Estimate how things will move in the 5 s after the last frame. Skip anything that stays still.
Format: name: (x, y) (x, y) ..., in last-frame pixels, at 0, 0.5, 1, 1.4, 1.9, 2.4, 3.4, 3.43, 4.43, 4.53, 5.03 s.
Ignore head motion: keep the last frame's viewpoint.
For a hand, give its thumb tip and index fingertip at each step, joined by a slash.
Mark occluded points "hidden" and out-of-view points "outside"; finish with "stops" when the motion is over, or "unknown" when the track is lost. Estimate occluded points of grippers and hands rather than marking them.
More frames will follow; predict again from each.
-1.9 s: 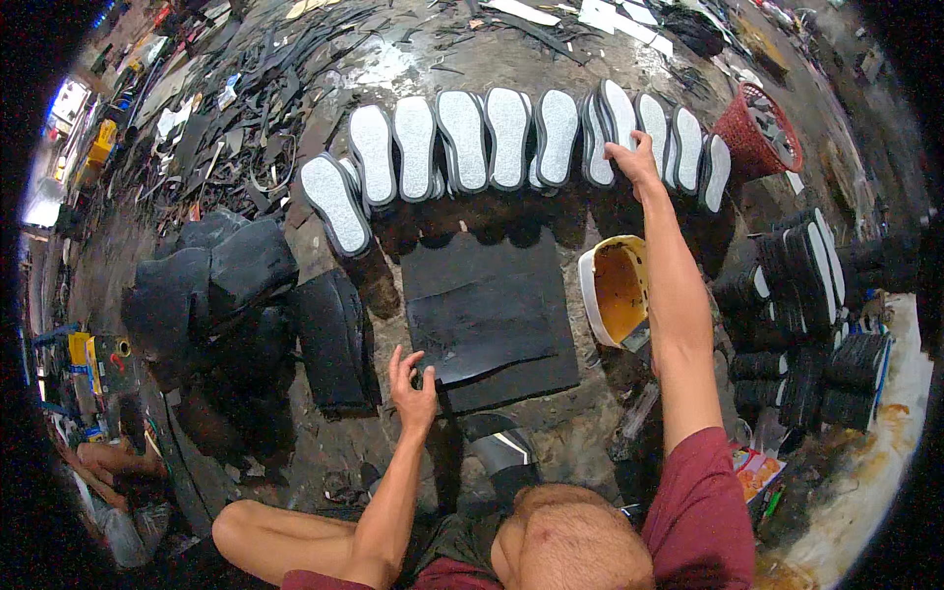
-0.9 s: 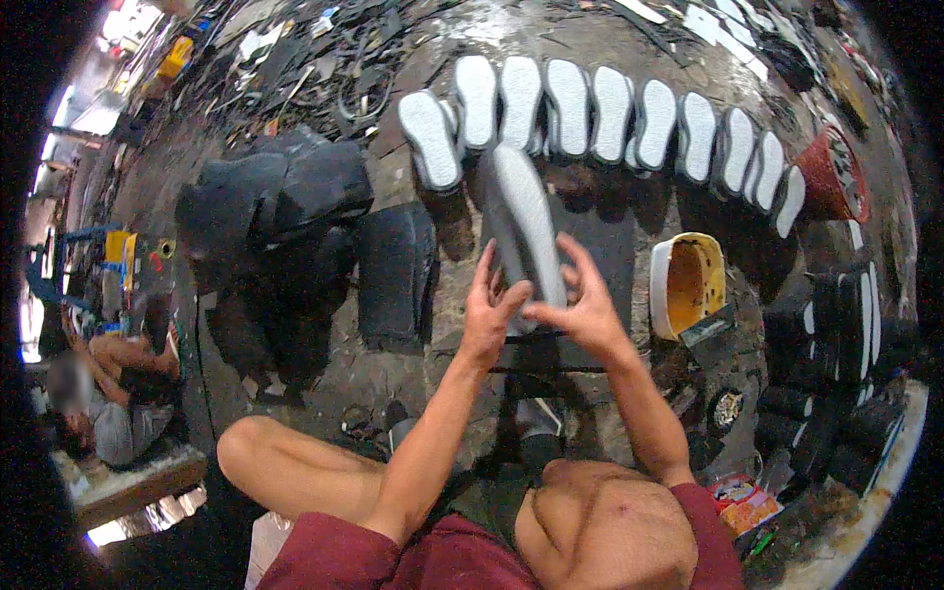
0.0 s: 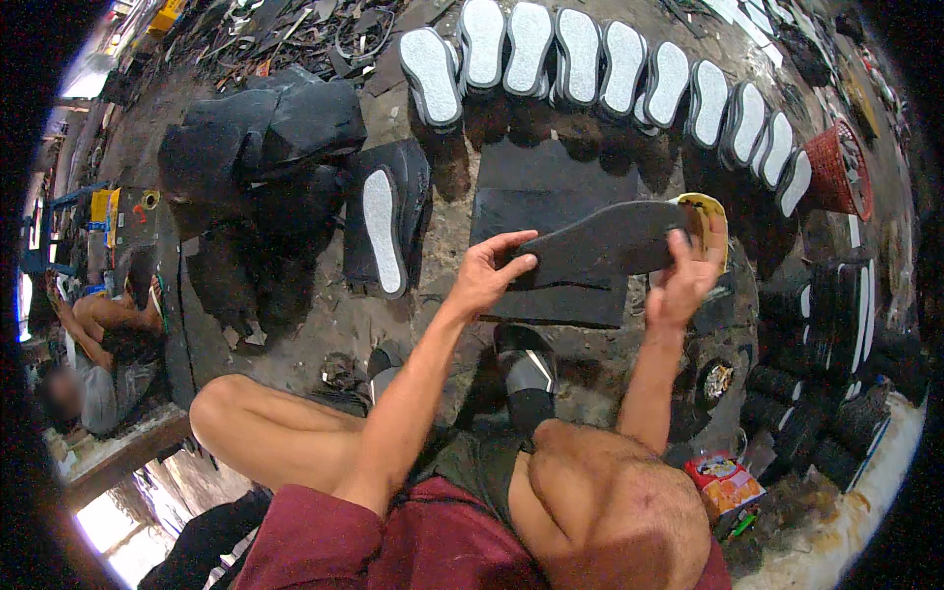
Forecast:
black shoe sole with white insert: (605, 243) (679, 221) (680, 222) (577, 241) (545, 243) (545, 243) (564, 255) (570, 262) hidden hidden (542, 285)
black shoe sole with white insert: (383, 230) (383, 230) (383, 230) (383, 230) (383, 230) (383, 230) (383, 230) (383, 230) (383, 230) (383, 230) (430, 206)
black rubber sheet: (538, 229) (538, 229) (563, 258) (545, 280) (545, 280) (545, 280) (551, 271) (556, 272) (516, 179) (528, 203) (532, 252)
left hand: (535, 261)/(534, 233) (528, 273)/(516, 241) (526, 274)/(531, 256) (502, 237)/(457, 211) (489, 228)/(470, 219) (488, 227)/(471, 217) (531, 275)/(521, 251) (535, 286)/(532, 263) (520, 295)/(490, 254) (528, 311)/(504, 263) (429, 274)/(426, 245)
right hand: (677, 232)/(713, 211) (733, 252)/(753, 238) (733, 266)/(756, 256) (651, 251)/(668, 234) (602, 263)/(615, 250) (602, 264)/(615, 251) (613, 256)/(591, 247) (612, 255)/(597, 245) (556, 282)/(605, 221) (529, 303)/(571, 229) (593, 261)/(616, 229)

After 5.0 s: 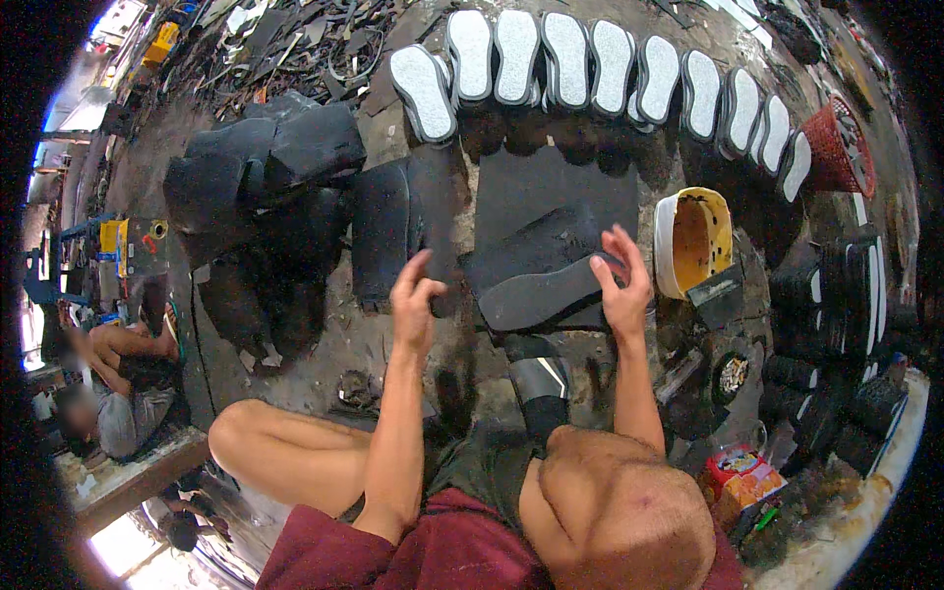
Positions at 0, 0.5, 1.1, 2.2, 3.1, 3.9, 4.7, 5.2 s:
black shoe sole with white insert: (549, 292) (569, 295) (550, 310) (550, 308) hidden hidden hidden hidden
black shoe sole with white insert: (432, 221) (624, 197) (549, 259) (550, 257) (511, 245) hidden hidden hidden
black rubber sheet: (537, 260) (547, 265) (549, 289) (551, 283) (516, 318) (487, 302) (383, 233) (374, 236)
left hand: (436, 289)/(432, 260) (525, 310)/(534, 272) (489, 267)/(474, 255) (475, 250)/(474, 242) (516, 296)/(507, 234) (430, 215)/(428, 204) (386, 255)/(366, 256) (365, 232)/(360, 226)
right hand: (598, 265)/(618, 230) (678, 232)/(711, 203) (609, 260)/(620, 247) (603, 261)/(616, 252) (560, 277)/(575, 266) (570, 241)/(579, 210) (547, 267)/(553, 241) (497, 282)/(497, 257)

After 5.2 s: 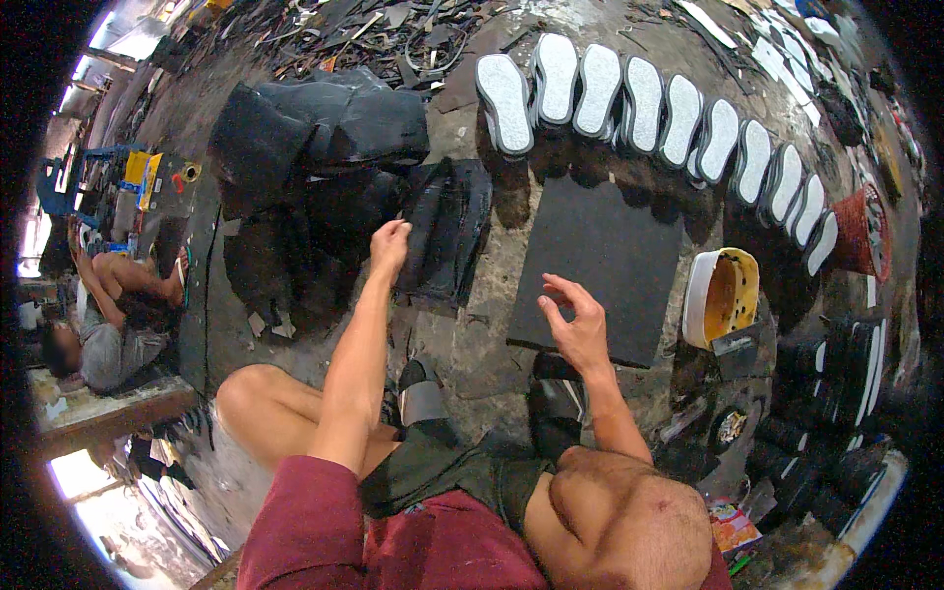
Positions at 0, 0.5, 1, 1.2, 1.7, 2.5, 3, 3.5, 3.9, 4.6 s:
black rubber sheet: (366, 127) (379, 120) (527, 283) (594, 283) (604, 273) stops
black shoe sole with white insert: (752, 162) (752, 162) (752, 162) (752, 162) (752, 162) (811, 184) (835, 185) (612, 240) (747, 250) (672, 285)
black shoe sole with white insert: hidden hidden hidden hidden hidden (778, 187) (806, 179) (578, 239) (461, 256) (455, 278)
left hand: (413, 224)/(408, 217) (346, 155)/(346, 147) (508, 229)/(527, 221) (532, 214)/(528, 199) (544, 322)/(560, 295) (556, 333)/(566, 309) (563, 312)/(567, 296) (590, 287)/(568, 248) (439, 287)/(430, 261) (553, 310)/(543, 281)
right hand: (545, 300)/(549, 276) (573, 318)/(577, 296) (610, 285)/(642, 246) (643, 292)/(665, 266) (756, 192)/(795, 196) (779, 184)/(801, 196) (808, 192)/(800, 186) (598, 327)/(608, 268) (711, 305)/(706, 260) (616, 314)/(628, 290)

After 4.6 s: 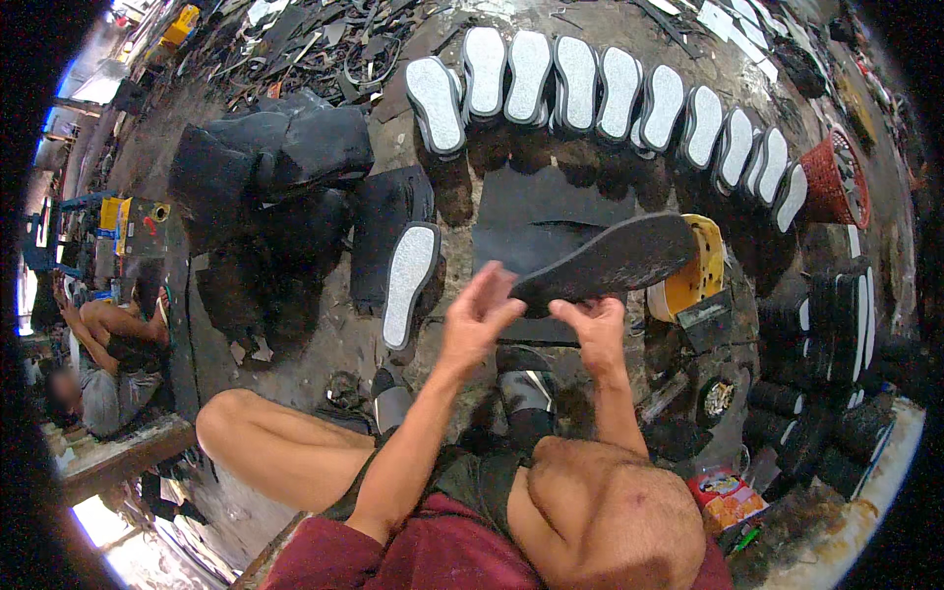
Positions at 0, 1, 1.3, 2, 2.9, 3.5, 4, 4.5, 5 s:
black rubber sheet: (534, 251) (565, 293) (559, 316) (559, 316) (572, 306) (530, 223) (550, 243) (534, 245) (534, 245)
black shoe sole with white insert: (608, 261) (664, 245) (566, 275) (560, 271) (574, 272) (561, 273) (550, 274) (545, 281) (545, 281)
black shoe sole with white insert: (409, 283) (409, 283) (409, 283) (409, 283) (409, 283) (409, 283) (411, 269) (546, 270) (536, 242)
left hand: (502, 302)/(490, 274) (514, 276)/(507, 251) (508, 273)/(493, 259) (505, 267)/(490, 257) (530, 291)/(535, 268) (505, 294)/(443, 259) (423, 289)/(386, 255) (498, 301)/(498, 276) (482, 252)/(465, 244)
right hand: (567, 299)/(579, 273) (715, 278)/(738, 266) (625, 283)/(640, 271) (614, 286)/(627, 276) (573, 285)/(591, 285) (566, 276)/(598, 230) (611, 270)/(635, 250) (607, 238)/(619, 218) (592, 232)/(600, 214)

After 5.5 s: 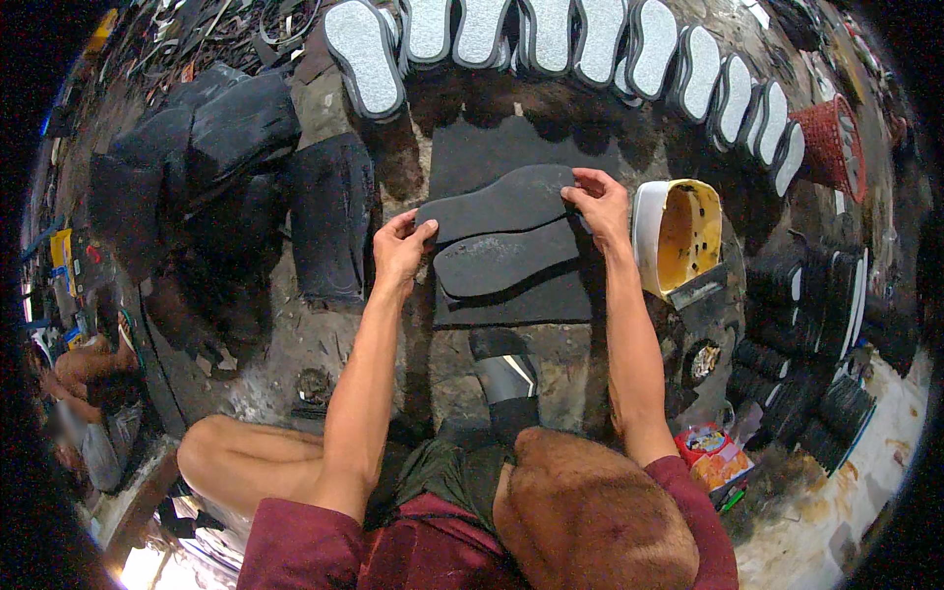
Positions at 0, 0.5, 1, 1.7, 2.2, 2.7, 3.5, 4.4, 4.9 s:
black rubber sheet: (510, 233) (512, 254) (439, 363) (526, 494) (538, 408) (531, 408) (542, 536) (551, 537) (552, 539)
black shoe sole with white insert: (507, 260) (511, 277) hidden hidden hidden hidden (486, 414) (479, 422) (485, 430)
black shoe sole with white insert: (499, 205) (495, 211) (494, 232) (489, 291) (493, 279) (496, 266) (544, 371) (555, 401) (545, 421)
left hand: (435, 222)/(420, 210) (414, 226)/(409, 213) (300, 197)/(365, 202) (495, 364)/(487, 298) (495, 346)/(488, 283) (421, 309)/(322, 211) (484, 472)/(487, 461) (495, 517)/(518, 513) (511, 505)/(516, 501)
right hand: (563, 190)/(571, 172) (571, 198)/(577, 186) (515, 403)/(513, 349) (534, 346)/(554, 354) (562, 297)/(561, 245) (621, 316)/(633, 310) (544, 448)/(541, 458) (570, 497)/(553, 496) (537, 483)/(537, 475)

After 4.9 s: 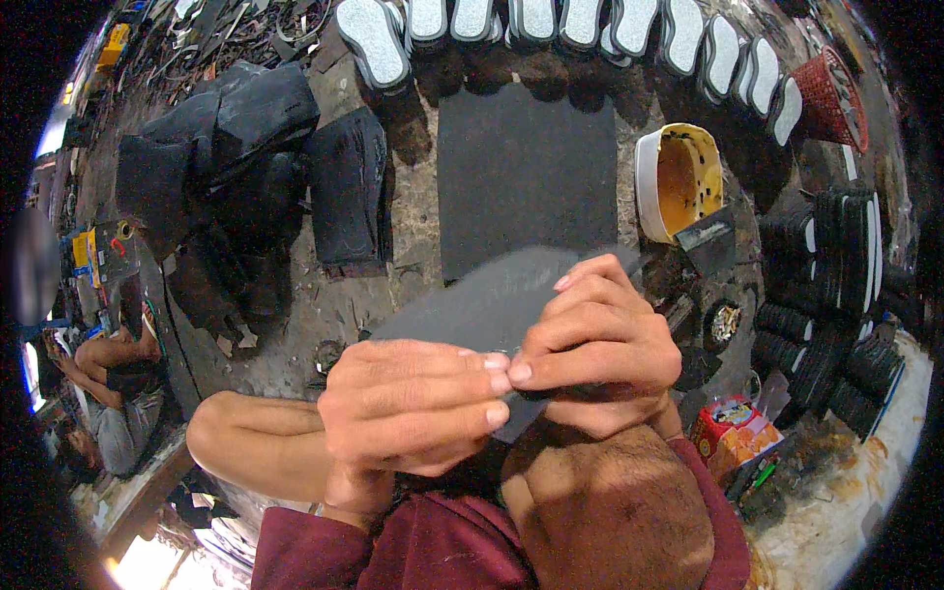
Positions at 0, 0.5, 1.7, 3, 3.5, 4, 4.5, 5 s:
black rubber sheet: (524, 391) (497, 278) (348, 188) (350, 199) stops
black rubber sheet: hidden hidden (255, 116) (255, 116) (218, 137) (410, 148) (442, 217) (442, 217)
left hand: (500, 410)/(500, 392) (412, 277)/(410, 250) (314, 234)/(305, 221) (323, 256)/(313, 256) (308, 204)/(276, 169) (236, 194)/(213, 140) (301, 185)/(313, 146) (255, 178)/(271, 156)
right hand: (530, 388)/(526, 365) (577, 252)/(574, 223) (359, 244)/(345, 224) (328, 144)/(321, 138) (279, 128)/(264, 131) (578, 130)/(564, 123) (479, 190)/(463, 147) (385, 267)/(364, 248)

